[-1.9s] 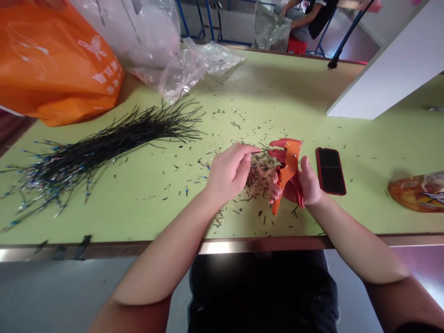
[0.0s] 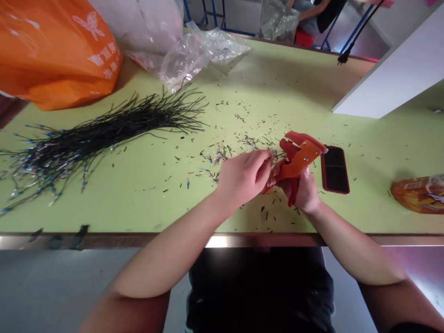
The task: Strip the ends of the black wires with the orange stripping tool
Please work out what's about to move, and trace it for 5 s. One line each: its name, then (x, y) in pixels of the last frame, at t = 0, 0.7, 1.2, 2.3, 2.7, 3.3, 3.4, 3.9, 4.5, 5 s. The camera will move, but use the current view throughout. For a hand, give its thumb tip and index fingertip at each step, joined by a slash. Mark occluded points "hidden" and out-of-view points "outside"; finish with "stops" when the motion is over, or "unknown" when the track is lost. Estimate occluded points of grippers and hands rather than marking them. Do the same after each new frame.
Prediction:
orange wire stripping tool: (300, 160) (301, 157) hidden (288, 165) (286, 165) (342, 150) (322, 155) (294, 160) (298, 157) (294, 156)
single black wire: (275, 161) (284, 165) (283, 165) (264, 150) (260, 150) (240, 126) (261, 138) (280, 164) stops
left hand: (267, 159)/(269, 161) (275, 170)/(278, 173) (276, 171)/(279, 174) (256, 151)/(258, 155) (245, 152)/(252, 156) (229, 124)/(231, 130) (252, 142)/(253, 147) (272, 166)/(272, 172) stops
right hand: (305, 162)/(278, 173) (306, 157)/(280, 164) unknown

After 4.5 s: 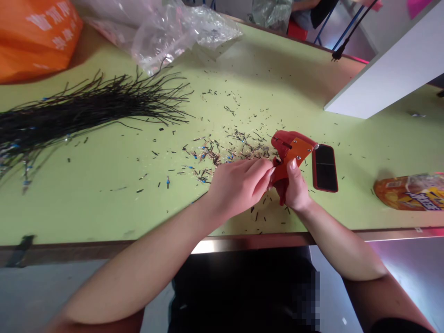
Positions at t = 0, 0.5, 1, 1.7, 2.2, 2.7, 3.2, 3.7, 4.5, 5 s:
orange wire stripping tool: (291, 156) (287, 155) (280, 165) (284, 162) (280, 164) (277, 163) (281, 164) (302, 156) (292, 159) (287, 159)
single black wire: (275, 166) (275, 164) (259, 146) (260, 146) (257, 150) (253, 148) (250, 146) (265, 152) (273, 161) (272, 162)
left hand: (267, 168)/(266, 175) (266, 167)/(267, 172) (249, 145)/(251, 152) (247, 149)/(249, 147) (246, 151)/(249, 149) (242, 151)/(247, 148) (225, 140)/(234, 141) (255, 157)/(255, 157) (261, 163)/(265, 168) (265, 166)/(265, 168)
right hand: (293, 157)/(272, 181) (286, 154)/(274, 181) (293, 155)/(270, 186) (296, 156)/(274, 185) (289, 160)/(270, 188) (267, 167)/(270, 189) (295, 165)/(282, 190) (316, 155)/(280, 175) (309, 161)/(269, 174) (296, 162)/(263, 162)

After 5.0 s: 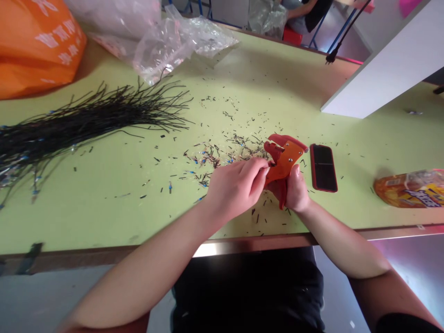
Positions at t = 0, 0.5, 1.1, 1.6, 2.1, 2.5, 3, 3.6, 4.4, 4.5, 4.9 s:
orange wire stripping tool: (285, 161) (290, 159) (289, 155) (271, 166) (258, 158) (245, 155) (258, 160) (274, 157) (274, 161) stops
single black wire: (271, 165) (274, 169) (275, 169) (270, 167) (257, 155) (238, 141) (257, 155) (249, 137) (249, 143) stops
left hand: (263, 169)/(264, 171) (266, 173)/(269, 175) (266, 172)/(268, 173) (272, 166)/(265, 170) (255, 151)/(251, 156) (237, 136)/(245, 137) (250, 150)/(252, 152) (241, 139)/(241, 139) (240, 144)/(242, 150) (240, 145)/(242, 151) (242, 146)/(241, 156)
right hand: (294, 163)/(262, 165) (290, 162)/(270, 182) (289, 156)/(278, 185) (279, 165)/(247, 179) (265, 179)/(245, 178) (334, 141)/(274, 137) unknown

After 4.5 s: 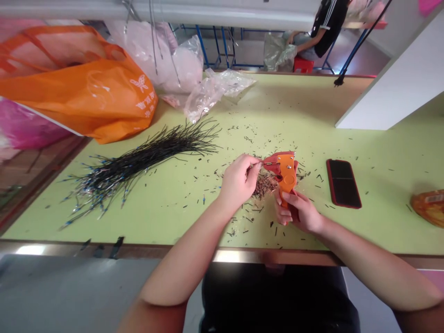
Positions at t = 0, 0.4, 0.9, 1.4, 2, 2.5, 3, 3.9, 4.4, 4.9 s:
orange wire stripping tool: (287, 176) (287, 176) (288, 178) (287, 178) (288, 180) (288, 185) (279, 175) (282, 173) stops
left hand: (257, 164)/(259, 168) (258, 165)/(258, 173) (261, 166)/(261, 174) (261, 166)/(260, 175) (257, 164)/(259, 171) (252, 159)/(257, 165) (261, 167)/(265, 171) (252, 160)/(258, 158) stops
right hand: (282, 194)/(282, 204) (281, 192)/(284, 208) (301, 187)/(285, 212) (301, 176)/(279, 207) (305, 184)/(284, 212) (288, 211)/(276, 218) (273, 197)/(267, 191) (282, 187)/(270, 190) (284, 182)/(272, 191) (281, 179)/(276, 196)

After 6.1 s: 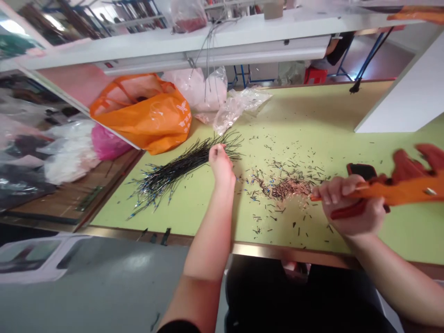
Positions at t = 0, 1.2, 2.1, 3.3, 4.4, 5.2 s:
orange wire stripping tool: (402, 188) (313, 172) (304, 179) (332, 166) (303, 173) (305, 172)
single black wire: hidden (281, 159) (276, 165) (270, 145) (282, 165) (276, 163)
right hand: (357, 193)/(333, 193) (320, 179)/(300, 192) (310, 194)/(302, 206) (333, 177)/(316, 178) (308, 181)/(292, 190) (312, 178)/(294, 189)

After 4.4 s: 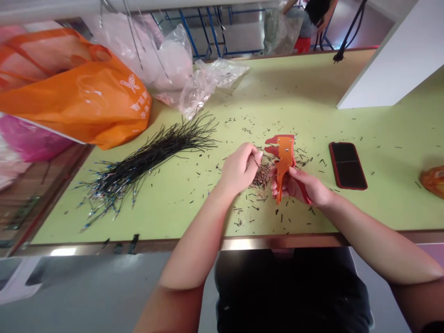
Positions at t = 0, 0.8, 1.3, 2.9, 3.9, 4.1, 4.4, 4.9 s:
orange wire stripping tool: (284, 159) (286, 158) (295, 156) (385, 123) (302, 153) (308, 150) (307, 150) (312, 151)
single black wire: (262, 151) (256, 149) (263, 148) (207, 124) (272, 142) (265, 137) (282, 156) (285, 167)
left hand: (257, 153)/(255, 161) (248, 148)/(251, 149) (252, 147)/(255, 150) (202, 126)/(218, 131) (256, 154)/(262, 154) (250, 149)/(254, 151) (268, 163)/(272, 166) (275, 172)/(279, 174)
right hand: (289, 167)/(273, 178) (294, 165)/(275, 177) (309, 160)/(281, 175) (351, 127)/(328, 143) (300, 168)/(280, 163) (309, 163)/(285, 160) (307, 163)/(284, 160) (308, 166)/(289, 162)

